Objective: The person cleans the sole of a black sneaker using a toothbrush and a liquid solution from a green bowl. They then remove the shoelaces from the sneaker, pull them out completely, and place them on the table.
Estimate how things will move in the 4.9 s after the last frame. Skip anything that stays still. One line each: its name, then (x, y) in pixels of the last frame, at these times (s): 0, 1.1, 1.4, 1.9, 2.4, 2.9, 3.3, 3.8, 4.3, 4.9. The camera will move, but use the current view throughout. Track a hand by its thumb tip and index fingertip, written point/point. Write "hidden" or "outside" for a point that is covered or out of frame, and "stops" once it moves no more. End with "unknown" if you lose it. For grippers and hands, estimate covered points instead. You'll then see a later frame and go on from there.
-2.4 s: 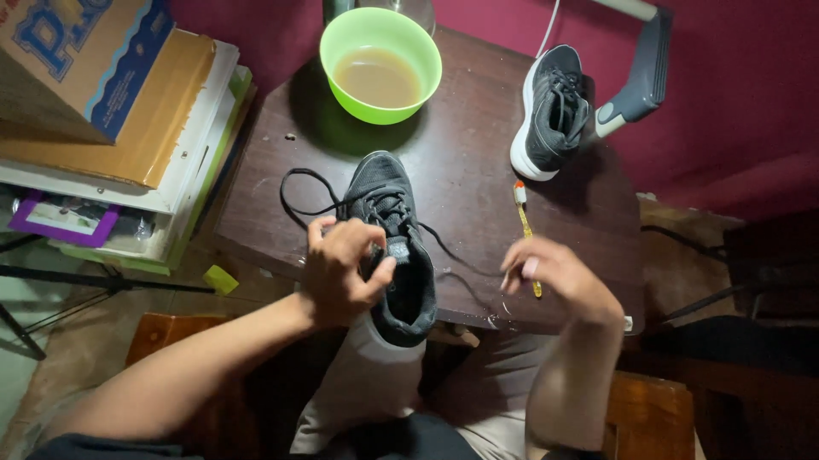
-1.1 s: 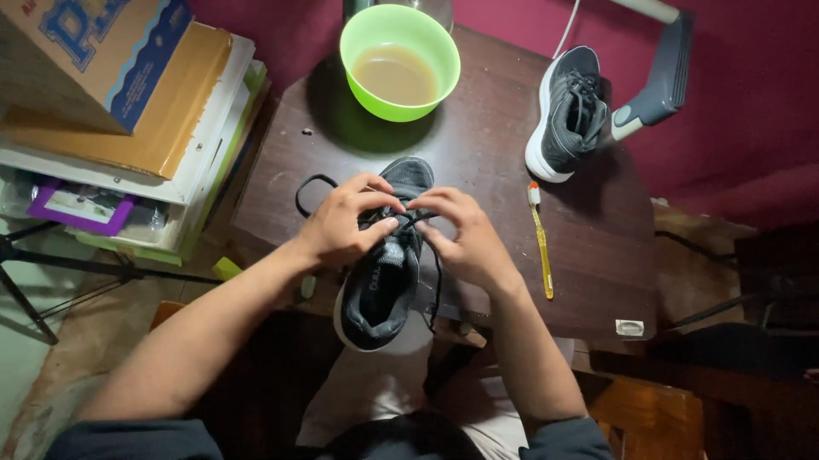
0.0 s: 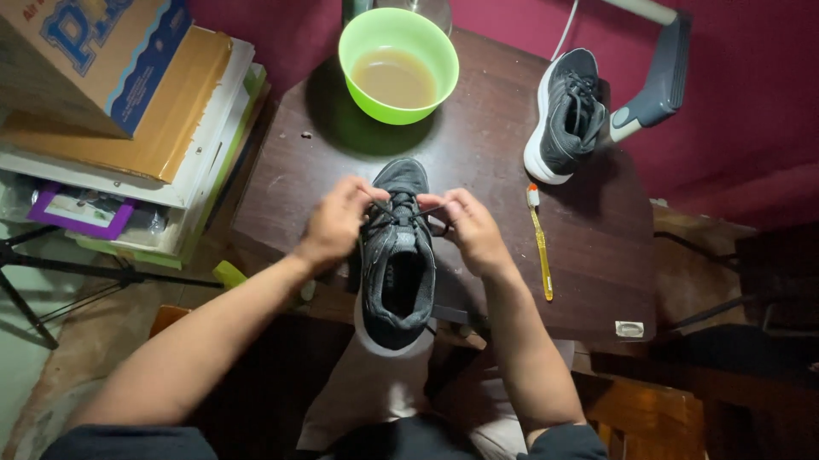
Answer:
black sneaker with white sole: (395, 256) (396, 256) (395, 255) (396, 255) (395, 256) (393, 252) (393, 252) (389, 255) (385, 253) (375, 252)
left hand: (367, 189)/(374, 196) (357, 210)/(372, 190) (387, 227)/(390, 222) (342, 198)/(344, 186) (377, 208)/(379, 220) (347, 208)/(363, 188) (375, 214)/(370, 216) (346, 195)/(361, 203) (277, 149)/(278, 154) (388, 239)/(367, 230)
right hand: (448, 202)/(443, 205) (462, 216)/(463, 187) (421, 228)/(413, 226) (463, 205)/(450, 196) (441, 215)/(440, 220) (456, 210)/(449, 191) (427, 214)/(427, 221) (483, 210)/(475, 216) (421, 266)/(438, 249) (539, 255)/(513, 237)

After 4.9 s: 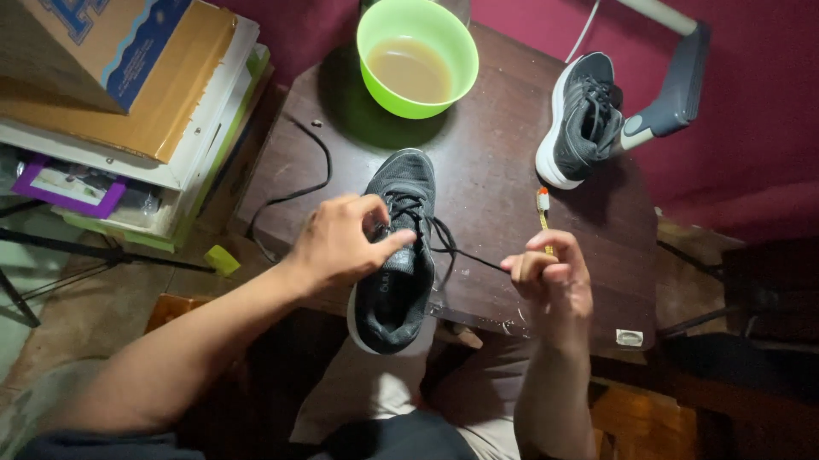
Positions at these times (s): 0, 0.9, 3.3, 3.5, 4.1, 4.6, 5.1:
black sneaker with white sole: (394, 250) (392, 247) (406, 249) (407, 253) (412, 256) (405, 254) (401, 251)
black shoelace: (416, 217) (384, 208) (420, 225) (394, 213) (353, 206) (347, 187) (414, 224)
left hand: (408, 237)/(383, 226) (371, 225)/(379, 219) (176, 271)/(215, 231) (334, 218)/(343, 182) outside/(1, 402) (37, 422)/(28, 429) (406, 274)/(421, 279)
right hand: (566, 265)/(535, 243) (395, 230)/(390, 224) (434, 264)/(467, 211) (438, 264)/(465, 212) (438, 255)/(448, 221) (436, 242)/(436, 233) (443, 246)/(438, 230)

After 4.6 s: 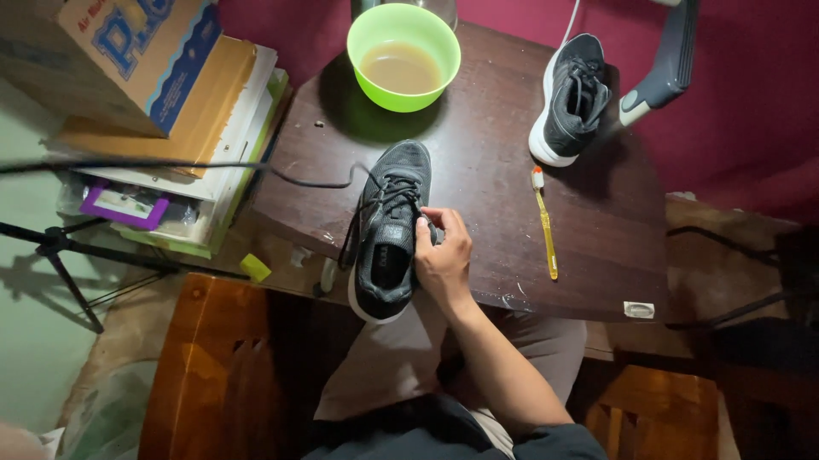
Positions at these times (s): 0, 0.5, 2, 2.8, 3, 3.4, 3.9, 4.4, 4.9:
black sneaker with white sole: (390, 231) (392, 232) (381, 235) (387, 233) (385, 231) (389, 234) (381, 232) (382, 231) (371, 232)
black shoelace: (346, 183) (386, 195) (377, 194) (430, 210) (442, 214) (440, 216) (382, 200) (382, 197) (369, 201)
left hand: (90, 385)/(83, 392) (383, 241)/(397, 247) (404, 218)/(397, 221) (390, 225)/(383, 179) (391, 220)/(375, 172) (388, 223)/(359, 174) (359, 230)/(372, 223) (381, 259)/(372, 226) (373, 254)/(369, 224)
right hand: (421, 221)/(420, 213) (431, 226)/(426, 212) (411, 233)/(415, 205) (718, 227)/(722, 223) outside (784, 269)/(772, 267) (408, 219)/(407, 217) (411, 218)/(404, 218) (398, 217)/(397, 218)

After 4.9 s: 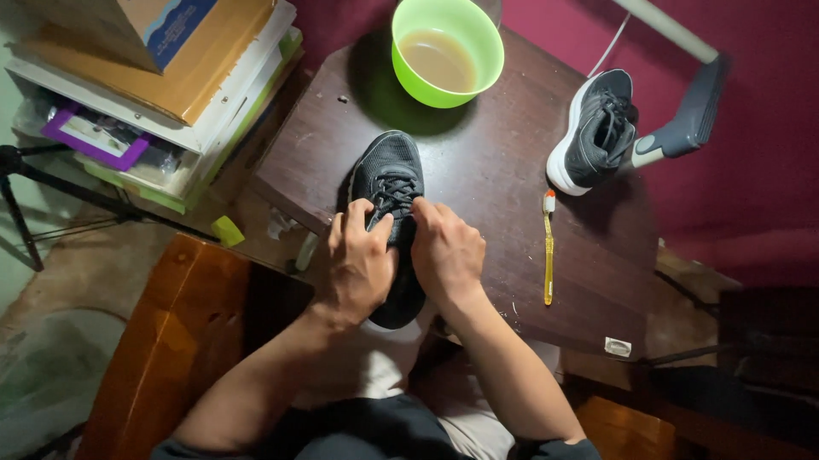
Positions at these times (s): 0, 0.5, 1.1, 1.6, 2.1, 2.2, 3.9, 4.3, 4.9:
black shoelace: (394, 195) (387, 198) (387, 195) (392, 194) (401, 193) (406, 198) (447, 244) (398, 195) (390, 199)
left hand: (387, 251)/(389, 219) (385, 240)/(387, 226) (393, 233)/(392, 226) (382, 216)/(379, 220) (407, 215)/(382, 221) (390, 213)/(381, 224) (396, 234)/(369, 194) (371, 221)/(366, 215) (363, 220)/(369, 212)
right hand: (421, 217)/(418, 218) (410, 212)/(408, 222) (402, 218)/(403, 205) (393, 212)/(409, 217) (405, 221)/(418, 220) (405, 232)/(412, 210) (816, 448)/(790, 446) (554, 265)/(537, 242) (384, 220)/(379, 223)

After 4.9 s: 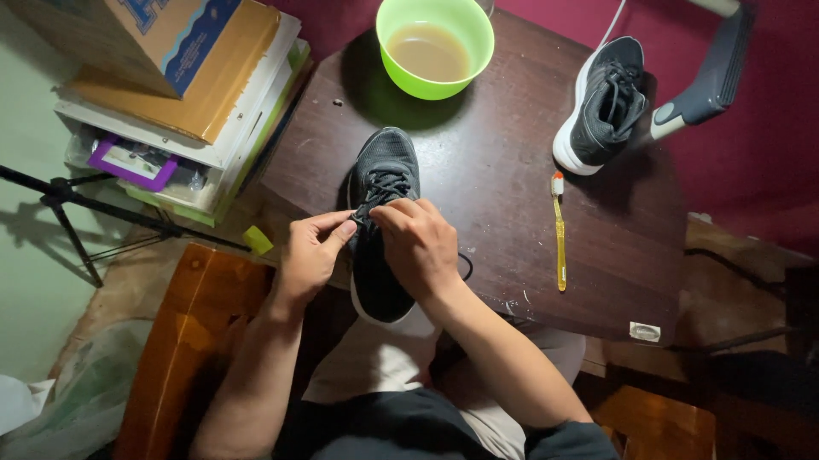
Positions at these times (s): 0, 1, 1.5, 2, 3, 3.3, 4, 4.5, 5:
black sneaker with white sole: (385, 226) (383, 221) (389, 217) (434, 206) (436, 208) (441, 206) (436, 202) stops
black shoelace: (383, 195) (342, 221) (358, 207) (417, 183) (398, 184) (406, 182) (451, 170) stops
left hand: (358, 218)/(364, 210) (136, 178)/(145, 180) (0, 258)/(34, 216) (226, 287)/(217, 298) (48, 382)/(36, 378) unknown
right hand: (377, 216)/(373, 219) (399, 255)/(449, 185) (427, 214)/(425, 196) (469, 200)/(471, 183) (472, 204)/(473, 185) (475, 205)/(480, 184) (463, 204)/(470, 181) stops

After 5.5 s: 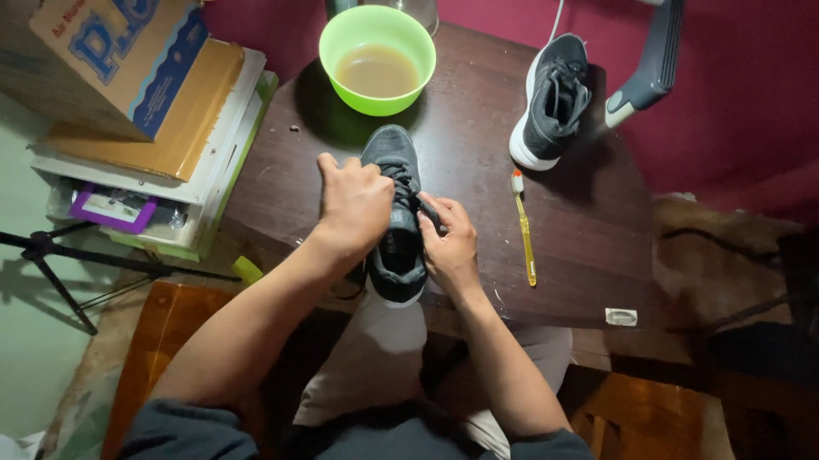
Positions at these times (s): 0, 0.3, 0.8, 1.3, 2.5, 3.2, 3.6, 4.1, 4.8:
left hand: (378, 193)/(379, 199) (380, 200)/(384, 209) (378, 207)/(381, 212) (380, 205)/(389, 209) (385, 207)/(397, 185) (397, 210)/(404, 161) (390, 201)/(393, 161) (382, 199)/(386, 200) (390, 211)/(388, 191)
right hand: (419, 215)/(422, 192) (421, 215)/(422, 192) (419, 215)/(420, 192) (419, 215)/(418, 195) (422, 222)/(413, 209) (407, 210)/(406, 204) (404, 203)/(400, 205) (408, 199)/(403, 200) (410, 198)/(402, 196)

